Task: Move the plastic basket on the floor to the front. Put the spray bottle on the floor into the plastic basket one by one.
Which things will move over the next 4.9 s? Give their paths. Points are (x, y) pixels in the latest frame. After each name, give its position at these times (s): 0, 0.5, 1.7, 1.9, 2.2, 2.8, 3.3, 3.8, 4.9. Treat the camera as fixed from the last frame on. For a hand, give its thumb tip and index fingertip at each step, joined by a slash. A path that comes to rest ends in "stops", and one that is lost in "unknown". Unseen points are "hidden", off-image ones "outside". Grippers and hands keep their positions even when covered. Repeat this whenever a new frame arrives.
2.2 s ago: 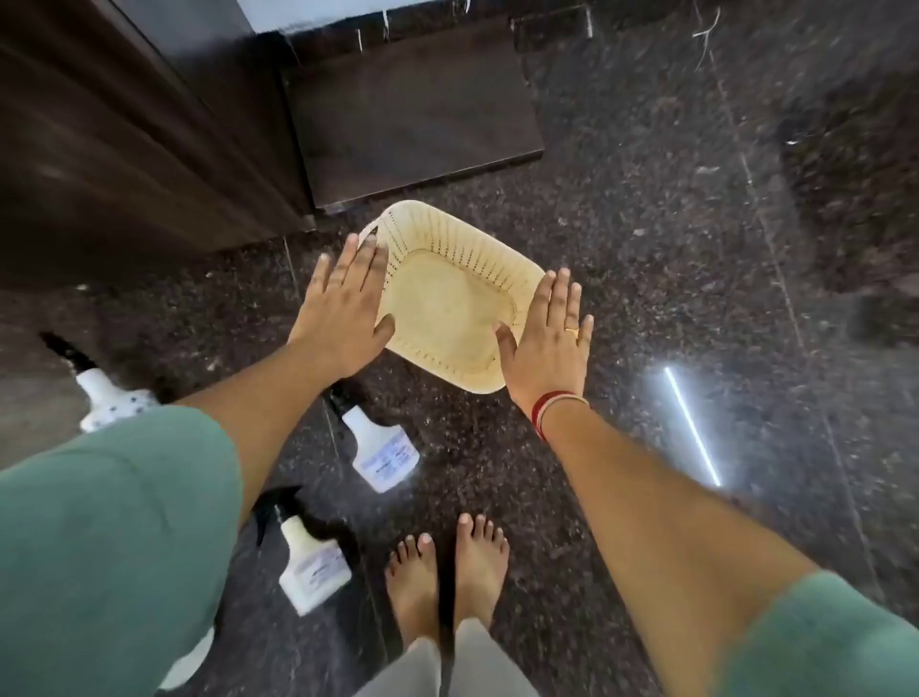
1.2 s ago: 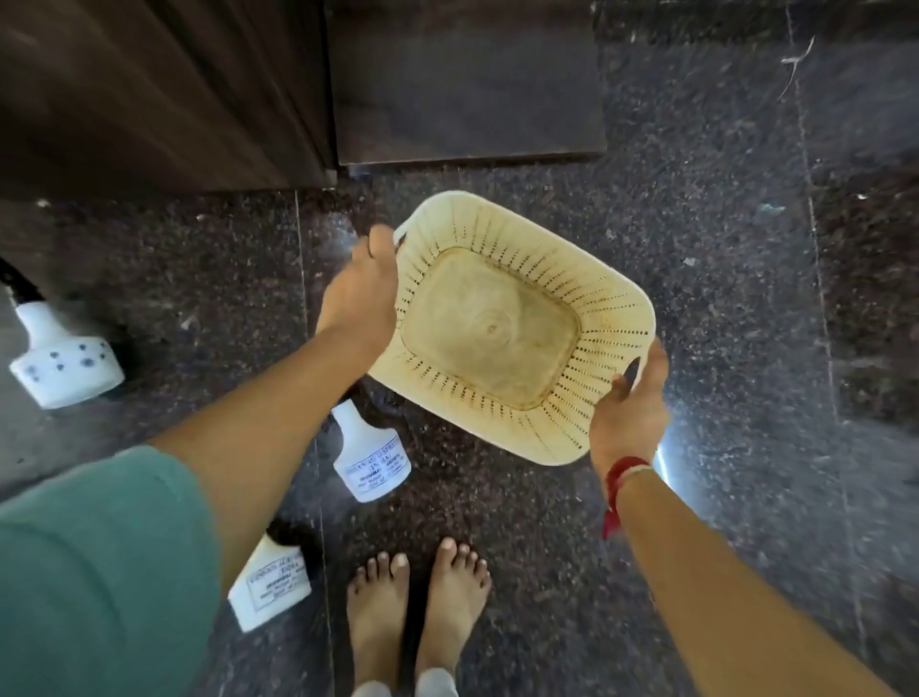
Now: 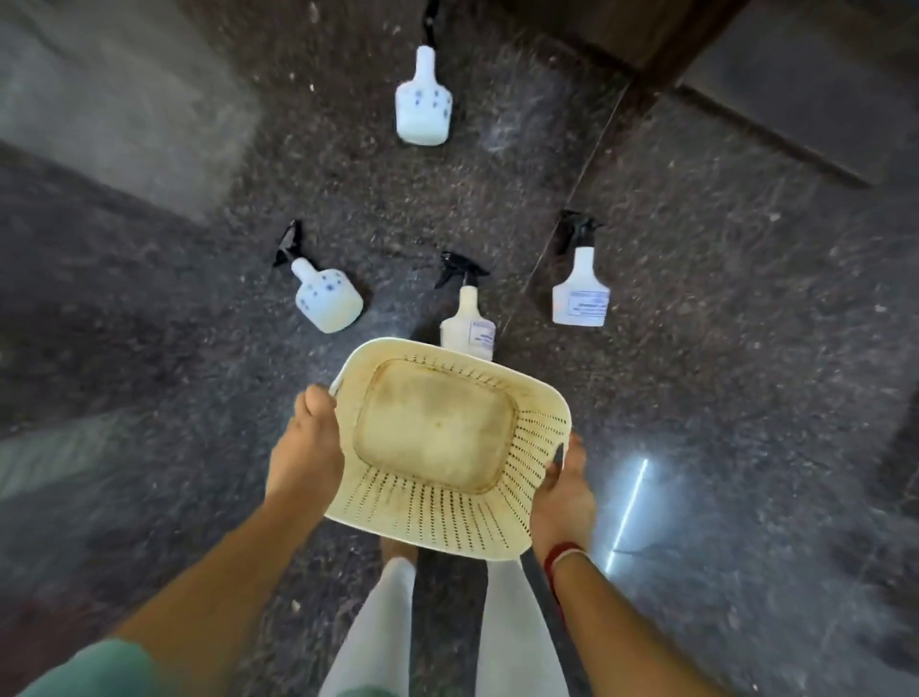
cream plastic basket: (445, 446) (428, 450) (465, 381) (466, 381) (470, 382) (484, 363) stops
off-white labelled spray bottle: (467, 325) (467, 325) (467, 325) (472, 286) (462, 278) (449, 354) (457, 366) (462, 395) (431, 380)
left hand: (315, 421)/(326, 418) (325, 446)/(328, 445) (376, 394)/(374, 384) (377, 394)/(374, 383) (378, 393)/(375, 383) (398, 367)/(387, 351) (442, 372)/(433, 351) (449, 385)/(459, 387) (423, 402)/(429, 378)
right hand: (554, 458)/(571, 426) (518, 451)/(522, 442) (460, 272)/(497, 258) (432, 249)/(469, 251) (450, 245)/(466, 238) (437, 364)/(441, 343) (447, 379)/(441, 368) (453, 402)/(453, 367) (586, 295)/(607, 277)

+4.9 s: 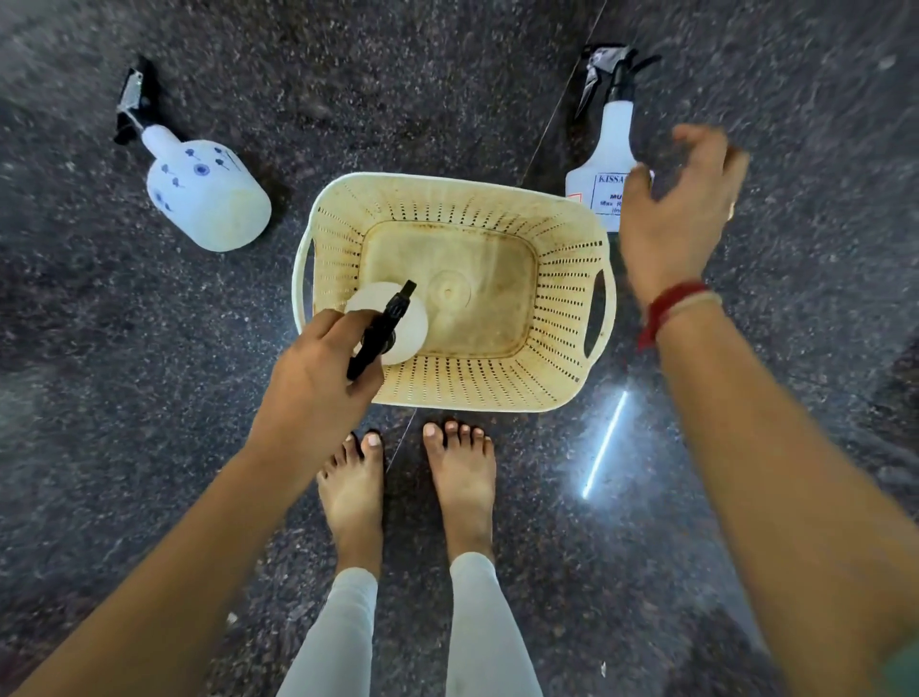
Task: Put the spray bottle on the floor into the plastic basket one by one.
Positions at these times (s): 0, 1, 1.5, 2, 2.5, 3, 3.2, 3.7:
white labelled spray bottle: (607, 178) (560, 225) (543, 317) (483, 316) (475, 329) (481, 334) (491, 335) (494, 334)
left hand: (370, 359)/(377, 320) (449, 223)/(418, 182) (567, 317)/(537, 285) (500, 356)/(507, 304) (476, 391)/(493, 340) (481, 388)/(483, 367) (485, 391)/(481, 358) (283, 143)/(242, 94)
right hand: (638, 170)/(672, 139) (535, 294)/(595, 175) (488, 356)/(537, 318) (565, 286)/(539, 292) (499, 328)/(506, 318) (501, 335)/(524, 315) (504, 338)/(526, 324) (303, 215)/(339, 124)

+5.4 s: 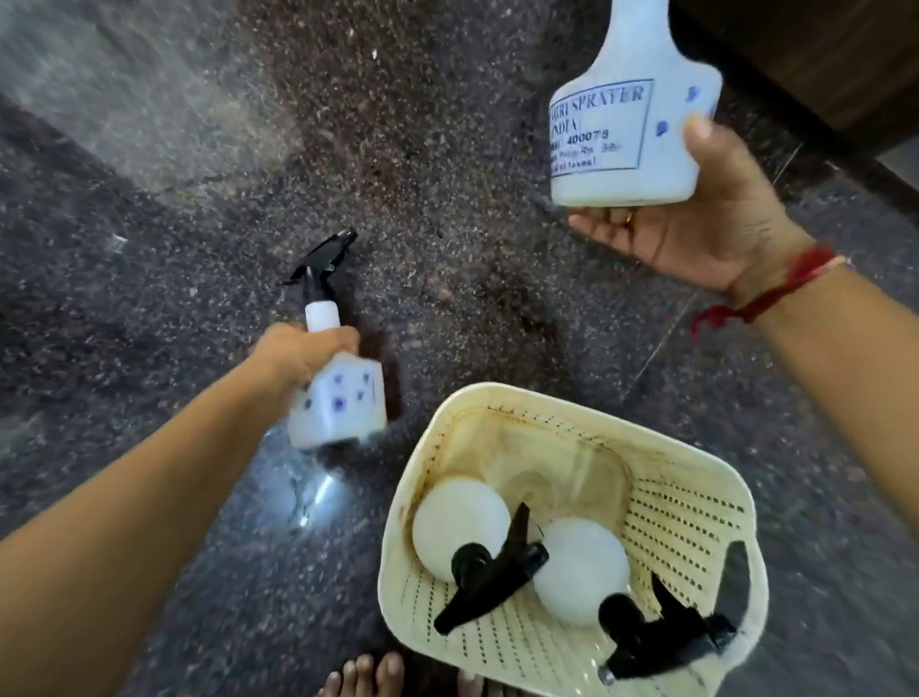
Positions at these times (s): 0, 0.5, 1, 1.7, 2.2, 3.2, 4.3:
white labelled spray bottle: (583, 575) (583, 575) (583, 575) (583, 575) (583, 575) (583, 575) (605, 582)
blue-flowered spray bottle: (335, 388) (426, 413) (661, 478) (579, 486) (548, 463) (553, 482) (553, 482)
blue-flowered spray bottle with label: (633, 118) (733, 297) (818, 448) (866, 537) (793, 541) (781, 543) (661, 510)

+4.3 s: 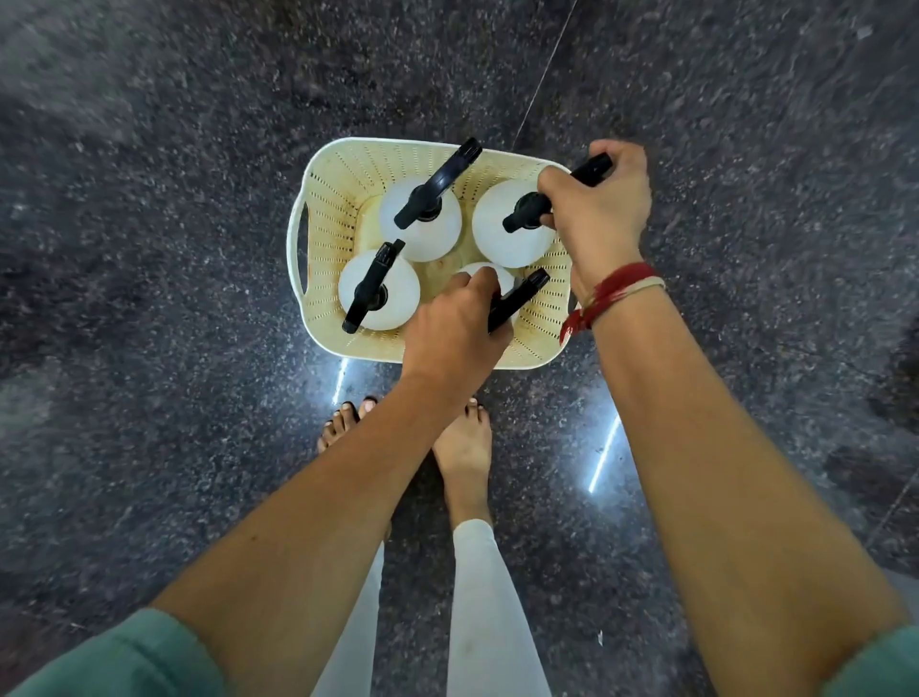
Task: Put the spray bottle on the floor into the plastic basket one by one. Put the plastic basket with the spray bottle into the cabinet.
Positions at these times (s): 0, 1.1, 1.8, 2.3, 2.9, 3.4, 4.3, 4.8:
white labelled spray bottle: (485, 292) (453, 298) (457, 298) (459, 297) (459, 297) (459, 296) (461, 301) (466, 303)
left hand: (503, 311)/(488, 297) (407, 315)/(359, 264) (403, 294)/(373, 274) (440, 187)/(408, 187) (427, 197)/(355, 166) (383, 286)/(357, 283) (344, 249)/(344, 239) unknown
right hand: (544, 173)/(582, 151) (450, 270)/(506, 289) (453, 294)/(482, 304) (527, 182)/(554, 199) (508, 218)/(575, 250) (453, 305)/(488, 289) unknown

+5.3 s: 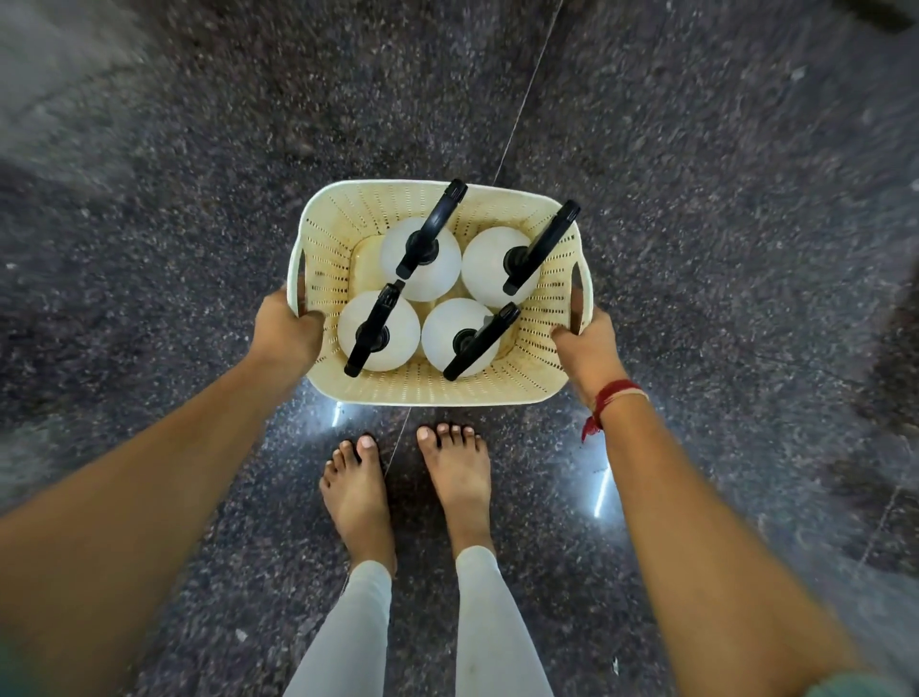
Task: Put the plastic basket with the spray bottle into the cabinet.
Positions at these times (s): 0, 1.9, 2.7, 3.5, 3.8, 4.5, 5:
cream plastic basket: (439, 293) outside outside outside outside outside outside
off-white labelled spray bottle: (378, 332) outside outside outside outside outside outside
white labelled spray bottle: (461, 338) outside outside outside outside outside outside
blue-flowered spray bottle: (421, 257) outside outside outside outside outside outside
blue-flowered spray bottle with label: (503, 266) outside outside outside outside outside outside
left hand: (364, 424)/(357, 417) outside outside unknown
right hand: (557, 337)/(550, 314) outside outside unknown

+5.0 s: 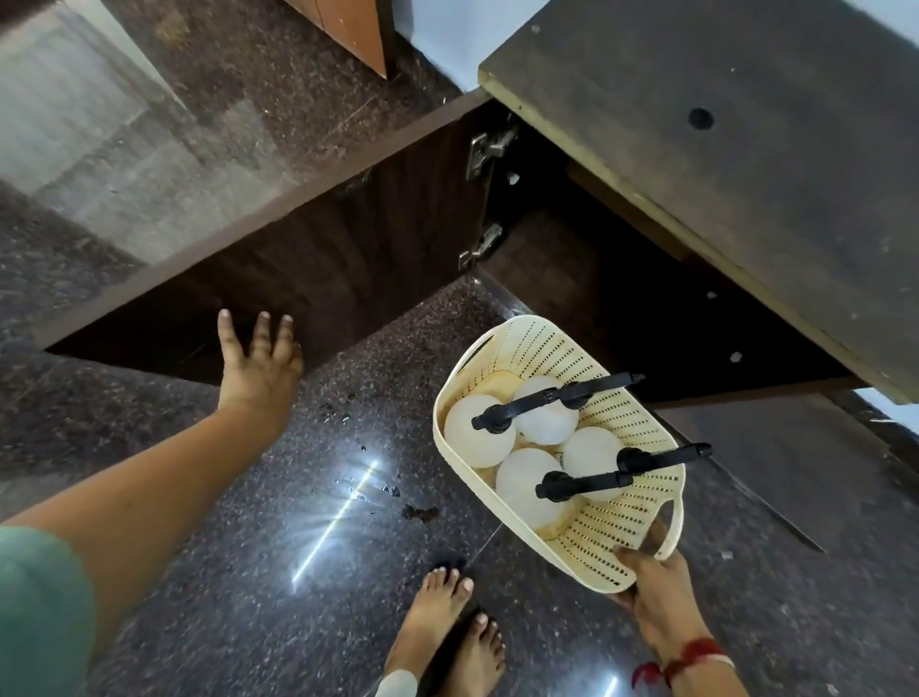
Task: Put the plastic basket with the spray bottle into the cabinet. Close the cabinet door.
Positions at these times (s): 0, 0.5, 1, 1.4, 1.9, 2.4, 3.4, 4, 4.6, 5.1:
cream plastic basket: (557, 451) (576, 338) (588, 299) (620, 268) (629, 257) (619, 251) (619, 251) (619, 251) (619, 251) hidden
off-white labelled spray bottle: (481, 428) (516, 324) (540, 288) (575, 255) (584, 244) (583, 247) (583, 247) (583, 247) hidden hidden
white labelled spray bottle: (533, 486) (556, 364) (575, 326) (612, 291) (624, 277) (623, 278) (623, 278) (623, 278) hidden hidden
blue-flowered spray bottle: (546, 410) (569, 312) (588, 280) (620, 249) (626, 238) (627, 236) (627, 236) (627, 236) hidden hidden
blue-flowered spray bottle with label: (596, 461) (608, 351) (622, 320) (654, 287) (664, 277) (667, 273) (667, 273) (667, 273) hidden hidden
dark brown cabinet door: (302, 259) (430, 232) (430, 232) (430, 232) (430, 232) (430, 232) (347, 290) (518, 327) (579, 270) (589, 258)
left hand: (281, 390)/(297, 337) (486, 316)/(476, 313) (524, 291)/(514, 276) (562, 257)/(552, 248) (573, 247)/(561, 237) (509, 360)/(488, 306) (268, 301)/(249, 290) (614, 466)/(549, 398) (751, 397)/(645, 311) (714, 392)/(688, 308)
right hand: (610, 552)/(622, 510) (613, 419)/(617, 395) (625, 355)/(629, 346) (660, 318)/(658, 313) (672, 296)/(672, 296) (533, 332)/(570, 304) (302, 271)/(311, 245) (542, 370)/(519, 297) (663, 316)/(694, 235) (688, 295)/(696, 215)

